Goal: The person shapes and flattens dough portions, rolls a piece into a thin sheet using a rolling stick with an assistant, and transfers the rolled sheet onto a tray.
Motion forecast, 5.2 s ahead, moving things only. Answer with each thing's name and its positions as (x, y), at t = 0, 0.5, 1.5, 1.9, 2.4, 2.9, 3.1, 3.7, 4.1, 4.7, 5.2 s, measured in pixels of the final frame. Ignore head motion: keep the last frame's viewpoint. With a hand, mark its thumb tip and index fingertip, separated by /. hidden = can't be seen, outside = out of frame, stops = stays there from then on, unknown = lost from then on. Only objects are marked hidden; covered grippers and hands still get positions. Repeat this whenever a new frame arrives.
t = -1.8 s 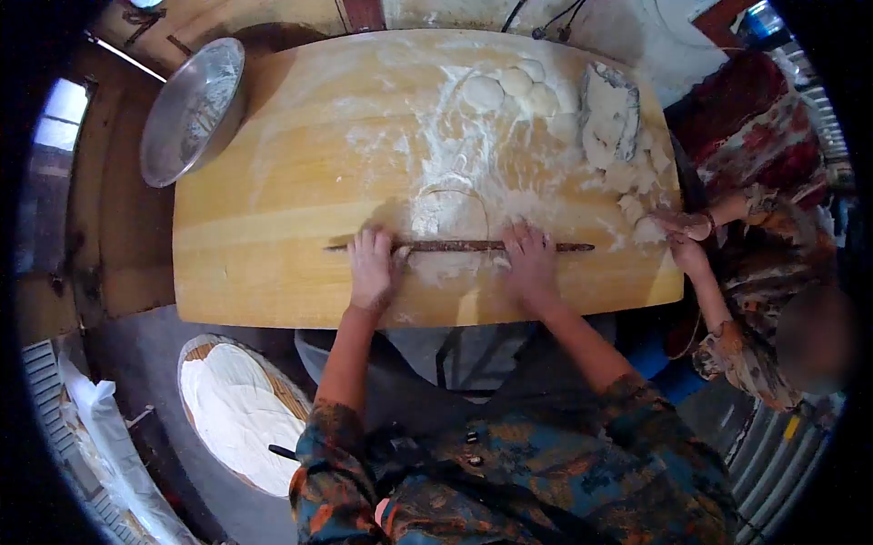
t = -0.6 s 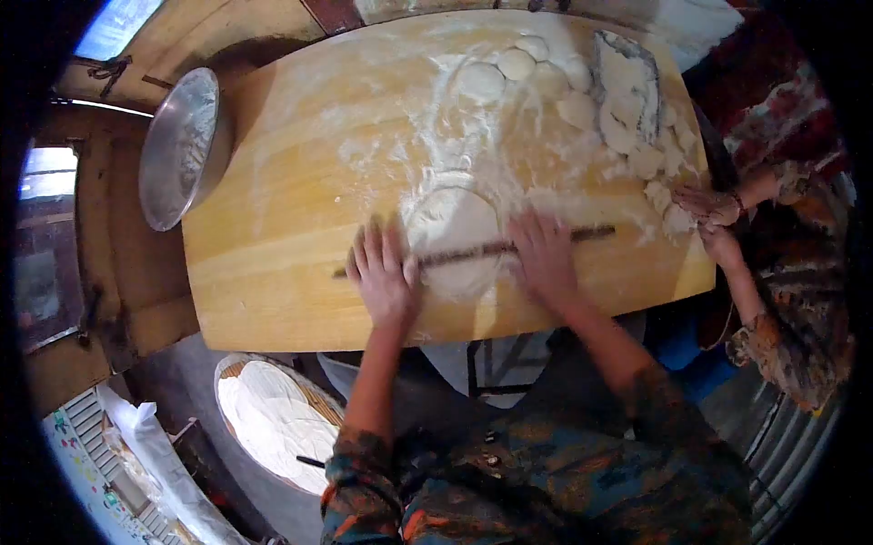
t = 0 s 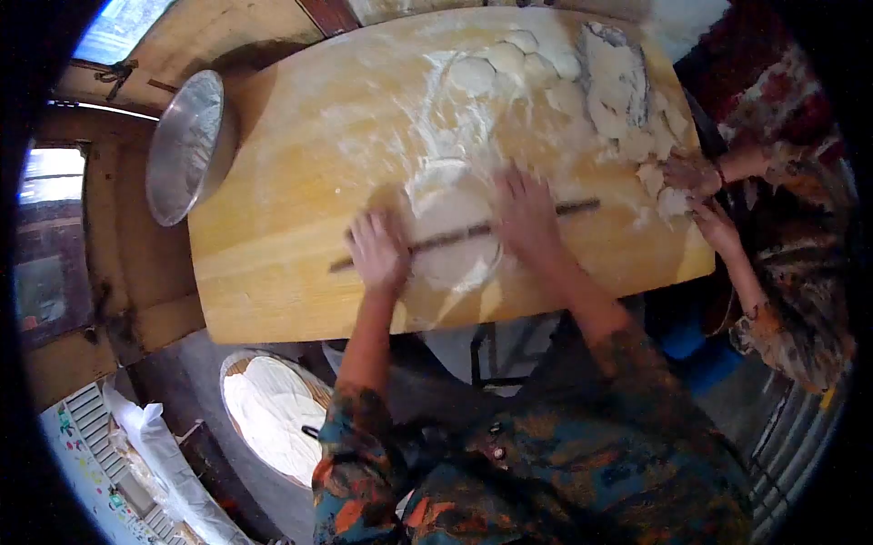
long dark wooden rolling stick: (464, 234) (464, 219) (451, 191) (410, 173) (459, 236) (462, 245) (461, 244) (488, 273) (482, 242) (467, 161) (460, 190)
round flat dough sheet: (454, 236) (455, 225) (451, 239) (451, 239) (451, 239) (455, 235) (453, 230) (484, 250) (482, 231) (465, 153) (462, 176)
left hand: (394, 219)/(377, 209) (411, 211)/(389, 192) (382, 266)/(370, 252) (366, 278)/(359, 267) (411, 284)/(393, 279) (437, 263)/(427, 252) (438, 253)/(442, 229) (468, 290)/(476, 265) (488, 269)/(472, 228) (424, 189)/(411, 161) (425, 225)/(403, 214)
right hand: (495, 215)/(499, 172) (499, 220)/(500, 177) (557, 222)/(586, 185) (497, 258)/(506, 204) (506, 251)/(495, 226) (498, 277)/(492, 249) (472, 269)/(468, 243) (498, 298)/(498, 264) (493, 266)/(493, 223) (516, 166)/(515, 142) (507, 244)/(500, 218)

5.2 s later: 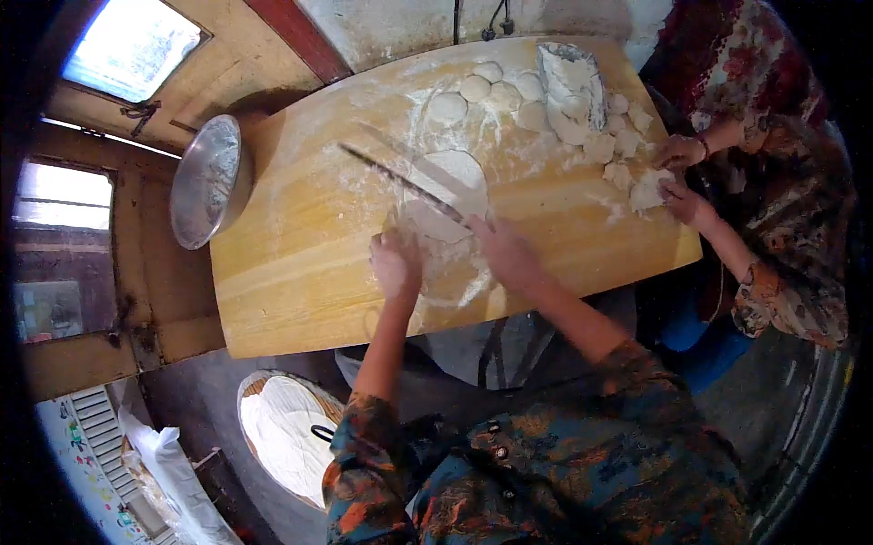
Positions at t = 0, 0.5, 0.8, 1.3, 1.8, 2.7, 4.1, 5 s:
long dark wooden rolling stick: (439, 204) (442, 198) (462, 240) (459, 249) (460, 248) (466, 273) (459, 279) (455, 261)
round flat dough sheet: (443, 195) (449, 182) (460, 215) (462, 228) (456, 219) (464, 243) (476, 252) (455, 250)
left hand: (414, 238)/(395, 231) (434, 198)/(436, 180) (444, 252)/(451, 228) (463, 273)/(449, 235) (471, 256)/(452, 223) (418, 281)/(418, 262) (448, 293)/(458, 271) (463, 296)/(451, 260)
right hand: (485, 248)/(477, 226) (454, 218)/(453, 189) (489, 250)/(473, 230) (476, 269)/(476, 230) (478, 250)/(468, 218) (521, 280)/(510, 256) (497, 316)/(490, 301) (468, 271)/(464, 236)

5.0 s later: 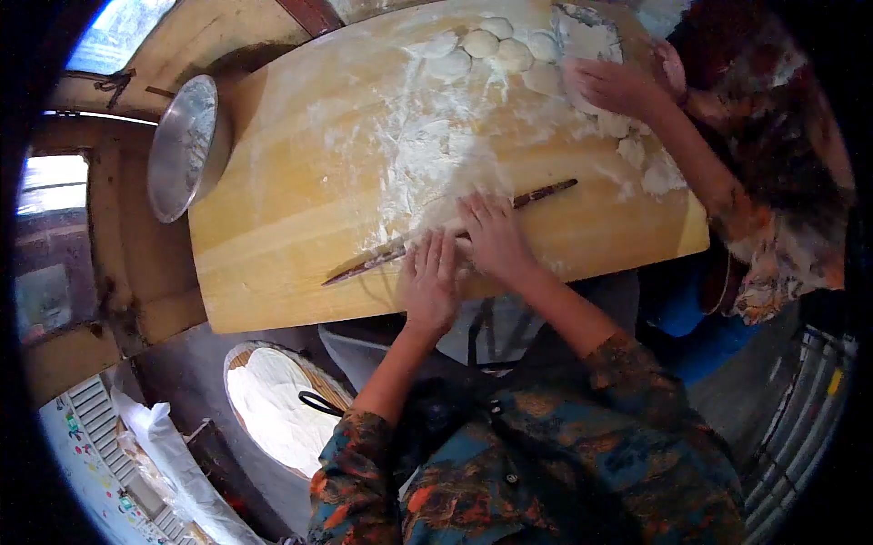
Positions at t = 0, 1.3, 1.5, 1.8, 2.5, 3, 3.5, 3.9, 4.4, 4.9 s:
long dark wooden rolling stick: (452, 233) (430, 166) (441, 218) (450, 242) (437, 211) (445, 211) (452, 225) (440, 165) (427, 113) (458, 229)
round flat dough sheet: (453, 222) (432, 150) (439, 173) (442, 184) (444, 182) (448, 175) (445, 199) (438, 153) (429, 107) (444, 157)
left hand: (459, 272)/(447, 232) (408, 197)/(404, 165) (397, 250)/(397, 217) (382, 260)/(369, 239) (411, 219)/(391, 218) (418, 221)/(432, 202) (435, 249)/(437, 214) (442, 164)/(421, 128) (392, 119)/(378, 96) (383, 238)/(366, 213)
right hand: (466, 245)/(463, 206) (484, 165)/(479, 137) (508, 223)/(496, 199) (511, 252)/(497, 236) (496, 251)/(480, 227) (463, 232)/(450, 206) (466, 239)/(469, 195) (449, 161)/(449, 123) (471, 109)/(472, 83) (519, 231)/(504, 209)

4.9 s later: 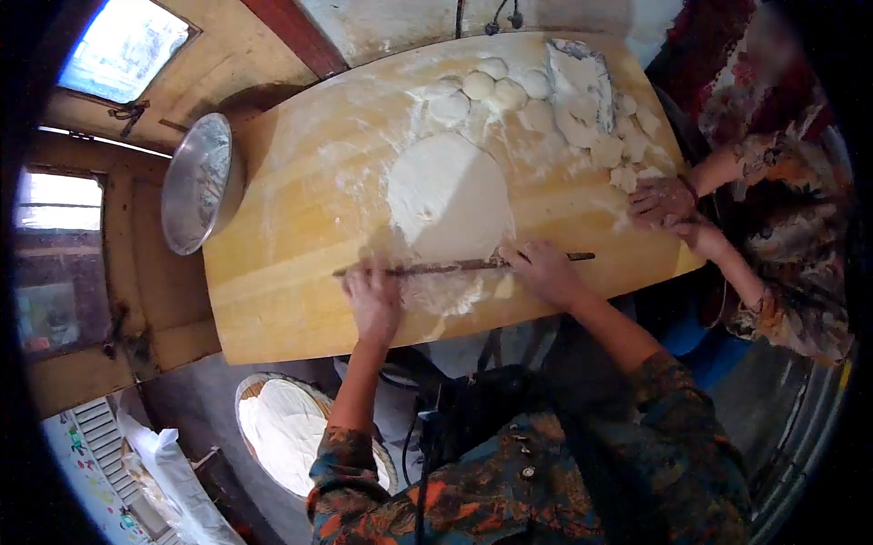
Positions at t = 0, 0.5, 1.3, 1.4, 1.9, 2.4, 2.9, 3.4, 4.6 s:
long dark wooden rolling stick: (464, 266) (430, 239) (437, 225) (437, 226) (443, 214) (462, 266) (447, 253) (440, 238) (426, 250)
round flat dough sheet: (449, 198) (448, 196) (454, 189) (455, 188) (454, 186) (449, 233) (443, 236) (436, 226) (435, 201)
left hand: (394, 275)/(377, 252) (414, 239)/(402, 240) (437, 228)/(438, 213) (436, 228)/(437, 212) (445, 216)/(447, 192) (440, 277)/(450, 261) (441, 280)/(427, 243) (426, 247)/(409, 210) (405, 259)/(391, 259)
right hand: (520, 265)/(506, 245) (465, 260)/(458, 237) (530, 209)/(521, 186) (526, 209)/(515, 185) (483, 245)/(479, 215) (484, 273)/(470, 255) (467, 259)/(464, 219) (453, 235)/(437, 201) (469, 280)/(457, 257)

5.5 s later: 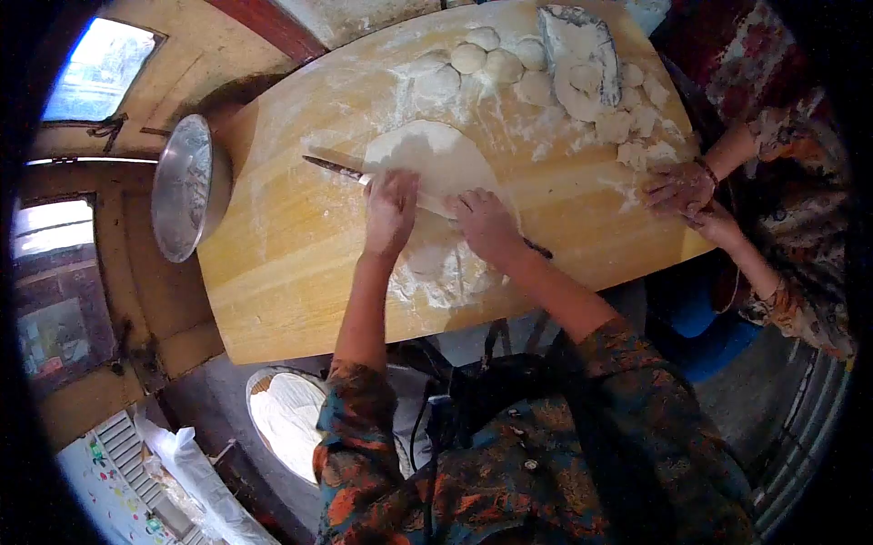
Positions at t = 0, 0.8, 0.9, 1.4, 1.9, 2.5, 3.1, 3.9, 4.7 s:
long dark wooden rolling stick: (428, 202) (413, 188) (417, 194) (388, 128) (446, 262) (420, 263) (417, 258) (439, 249) (388, 136)
round flat dough sheet: (432, 172) (410, 181) (415, 189) (388, 128) (422, 199) (427, 203) (429, 201) (437, 225) (388, 139)
left hand: (417, 199)/(418, 176) (399, 196)/(371, 165) (406, 214)/(379, 180) (337, 160)/(319, 141) (384, 303)/(370, 278) (397, 262)/(386, 266) (413, 256)/(413, 225) (413, 285)/(409, 256) (324, 149)/(306, 130)
right hand: (458, 230)/(452, 205) (435, 188)/(428, 149) (438, 200)/(427, 162) (444, 120)/(442, 93) (519, 253)/(506, 230) (467, 291)/(453, 268) (464, 292)/(452, 266) (477, 278)/(467, 235) (439, 107)/(435, 84)

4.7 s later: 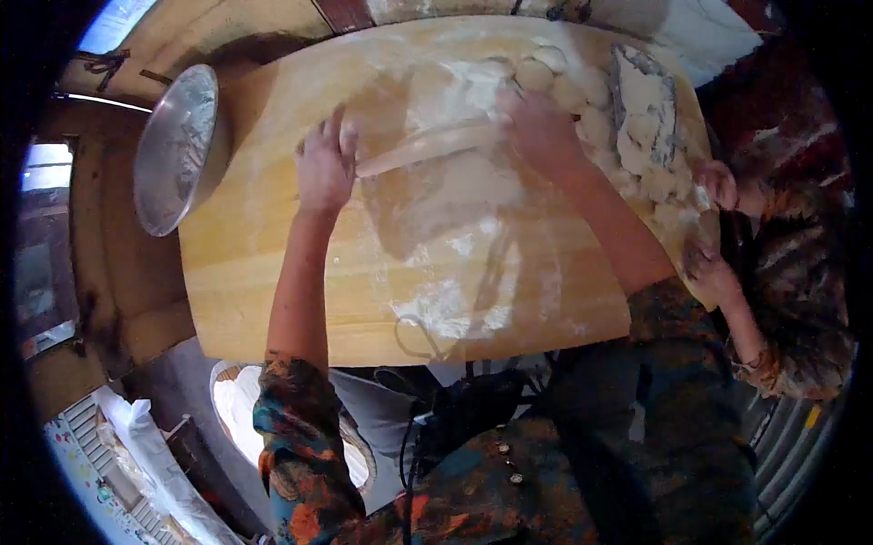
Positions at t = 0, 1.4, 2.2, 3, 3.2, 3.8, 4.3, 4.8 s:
long dark wooden rolling stick: (436, 142) (469, 322) (469, 324) (461, 319) (459, 318) (457, 318) (457, 317) (462, 311)
round flat dough sheet: (431, 143) (456, 219) stops
left hand: (357, 139)/(339, 111) (387, 341)/(382, 328) (397, 333)/(384, 318) stops
right hand: (501, 124)/(502, 97) (589, 256)/(594, 243) (627, 94)/(629, 76) (502, 226)/(489, 211) (496, 215)/(492, 206) (471, 204)/(478, 205) (518, 170)/(513, 181) (514, 301)/(517, 292)

